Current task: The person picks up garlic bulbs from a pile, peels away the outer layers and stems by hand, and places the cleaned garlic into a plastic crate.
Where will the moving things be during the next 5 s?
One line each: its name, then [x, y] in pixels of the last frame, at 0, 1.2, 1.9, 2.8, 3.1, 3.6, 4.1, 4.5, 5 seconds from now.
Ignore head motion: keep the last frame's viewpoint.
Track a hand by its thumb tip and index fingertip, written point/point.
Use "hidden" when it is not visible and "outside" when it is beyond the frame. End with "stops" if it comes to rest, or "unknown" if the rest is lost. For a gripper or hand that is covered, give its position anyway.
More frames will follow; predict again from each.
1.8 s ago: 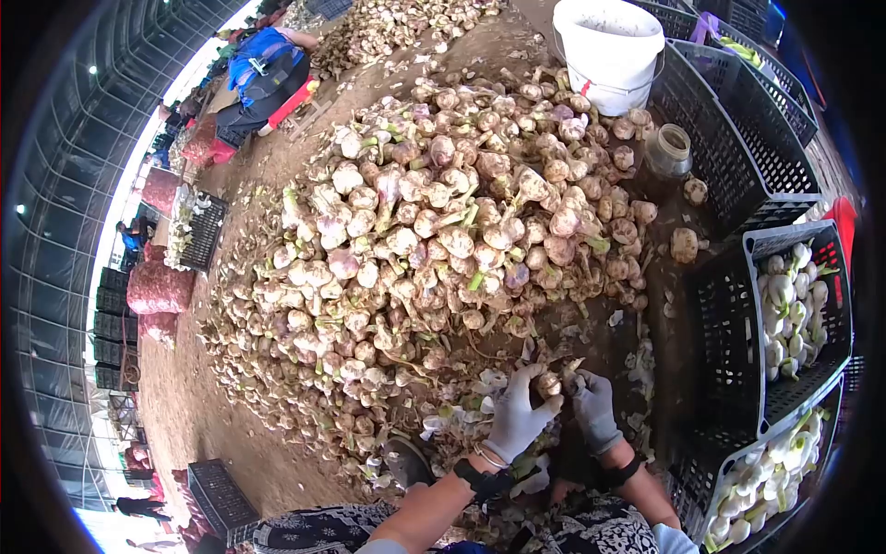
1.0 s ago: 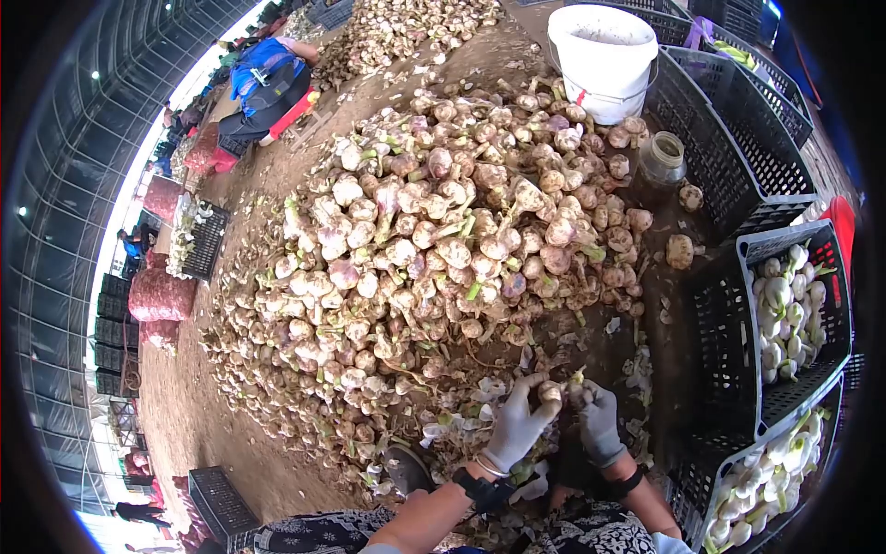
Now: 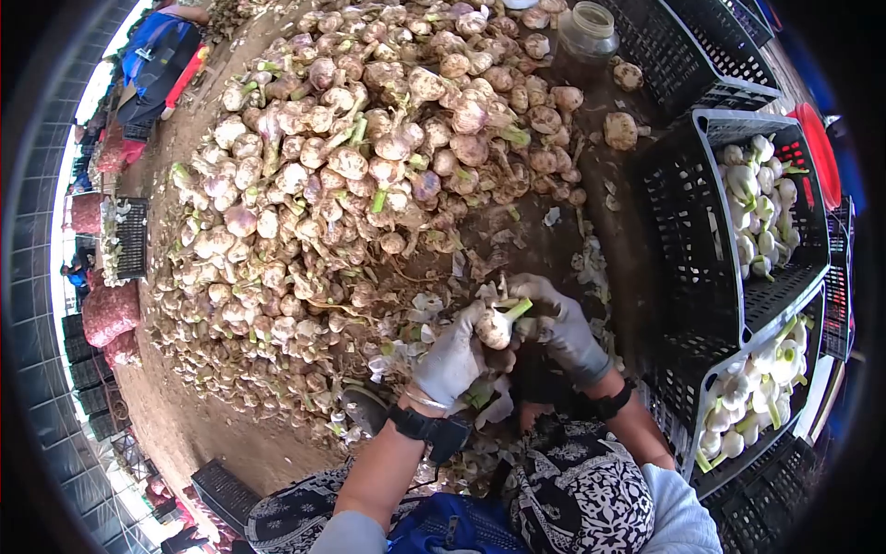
small garlic bulb with short green stem: [494, 328] [505, 309] [519, 309] [507, 323] [510, 316] [788, 292] hidden hidden hidden
garlic bulb with long green stem: hidden hidden hidden hidden hidden hidden [465, 292] [462, 305] [466, 322]
left hand: [476, 305]/[508, 309] [492, 322]/[496, 302] [502, 363]/[502, 357] [502, 349]/[495, 345] [510, 338]/[495, 340] [498, 351]/[494, 338] [482, 305]/[449, 269] [479, 315]/[450, 286] [471, 316]/[472, 308]
right hand: [525, 311]/[513, 292] [526, 299]/[528, 300] [538, 284]/[539, 291] [529, 293]/[531, 302] [534, 291]/[533, 299] [534, 196]/[530, 167] [491, 256]/[481, 249] [488, 297]/[486, 298] [495, 317]/[488, 311]

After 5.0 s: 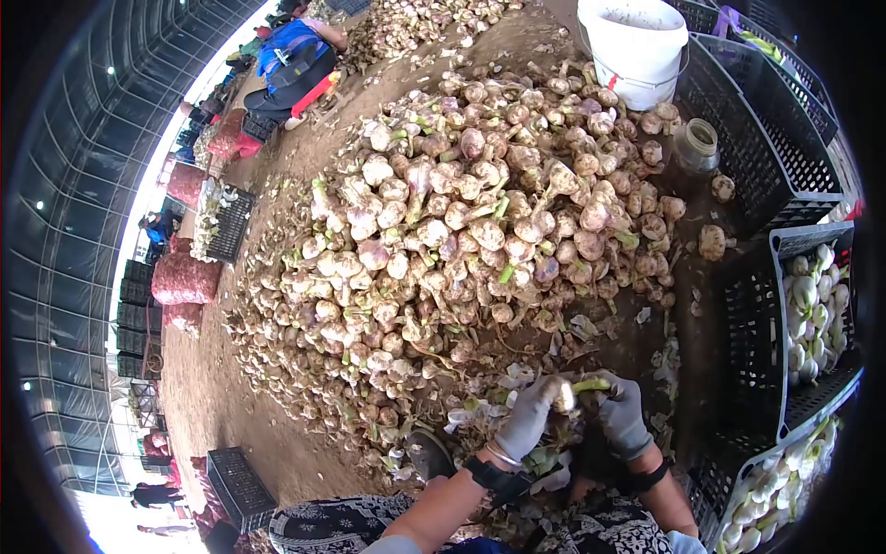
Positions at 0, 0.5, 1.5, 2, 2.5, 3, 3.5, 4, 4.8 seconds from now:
garlic bulb with long green stem: [561, 393] [578, 410] [587, 382] [588, 377] [604, 379] [590, 384] [583, 409] [511, 473] outside
left hand: [567, 389]/[566, 383] [568, 381]/[594, 395] [595, 395]/[586, 361] [586, 425]/[580, 426] [596, 407]/[584, 410] [601, 401]/[585, 364] [596, 429]/[574, 387] [505, 476]/[512, 439] outside
right hand: [586, 393]/[581, 387] [612, 375]/[612, 366] [611, 373]/[604, 374] [609, 366]/[604, 366] [624, 365]/[618, 367] [614, 385]/[608, 378] [611, 403]/[610, 386] [541, 487]/[538, 461] outside

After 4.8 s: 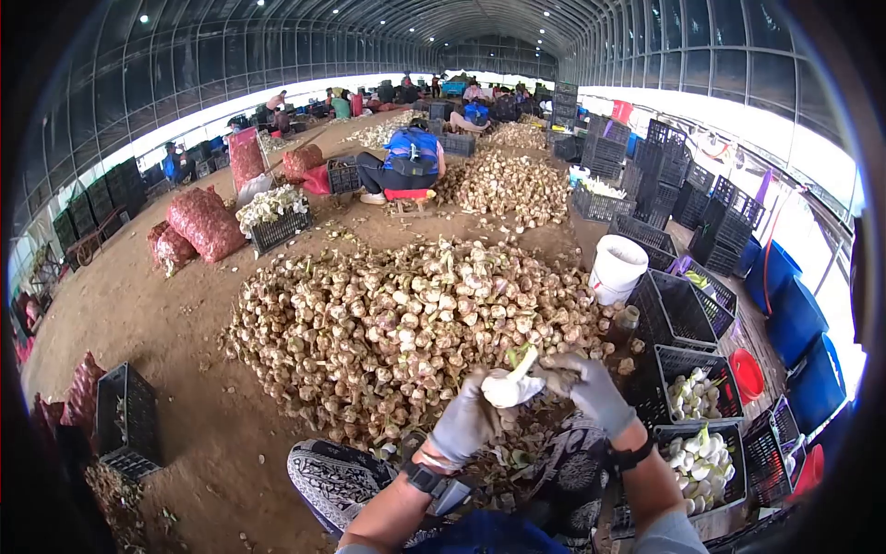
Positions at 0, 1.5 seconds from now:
garlic bulb with long green stem: [504, 391] [539, 400]
left hand: [486, 370]/[523, 381] [480, 398]/[482, 379]
right hand: [549, 381]/[541, 363] [558, 400]/[541, 402]

